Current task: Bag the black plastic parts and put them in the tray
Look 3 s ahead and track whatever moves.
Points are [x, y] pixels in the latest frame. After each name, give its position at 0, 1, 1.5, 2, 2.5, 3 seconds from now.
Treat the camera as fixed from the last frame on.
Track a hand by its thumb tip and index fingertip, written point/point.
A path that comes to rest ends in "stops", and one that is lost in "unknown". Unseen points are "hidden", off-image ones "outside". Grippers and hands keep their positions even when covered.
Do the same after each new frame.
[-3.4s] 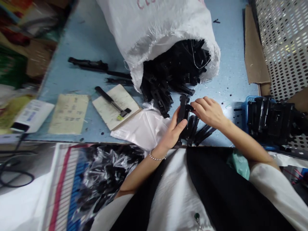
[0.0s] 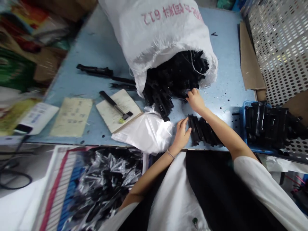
black plastic part: [182, 96] [184, 127] [181, 125] [188, 135] [188, 133] hidden
black plastic part: hidden hidden hidden hidden [178, 96] [193, 119]
black plastic part: hidden hidden hidden [163, 110] [178, 114] [176, 110]
left hand: [189, 128]/[188, 118] [188, 119]/[189, 114] [186, 120]/[181, 114] [186, 128]/[184, 120] [172, 105]/[177, 105] [198, 127]/[191, 109]
right hand: [188, 98]/[187, 94] [189, 110]/[190, 110] [182, 145]/[184, 142] [165, 101]/[173, 100] [183, 106]/[186, 112] [199, 107]/[199, 99]

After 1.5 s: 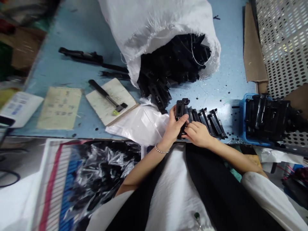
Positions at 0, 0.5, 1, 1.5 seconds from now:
black plastic part: [180, 117] [187, 128] [187, 126] hidden
black plastic part: hidden hidden [177, 87] [193, 111]
black plastic part: hidden [161, 102] [177, 106] [175, 101]
left hand: [185, 113]/[180, 106] [185, 121]/[183, 113] [170, 96]/[176, 96] [198, 120]/[191, 100]
right hand: [181, 138]/[184, 135] [163, 92]/[171, 91] [182, 98]/[185, 104] [200, 98]/[200, 89]

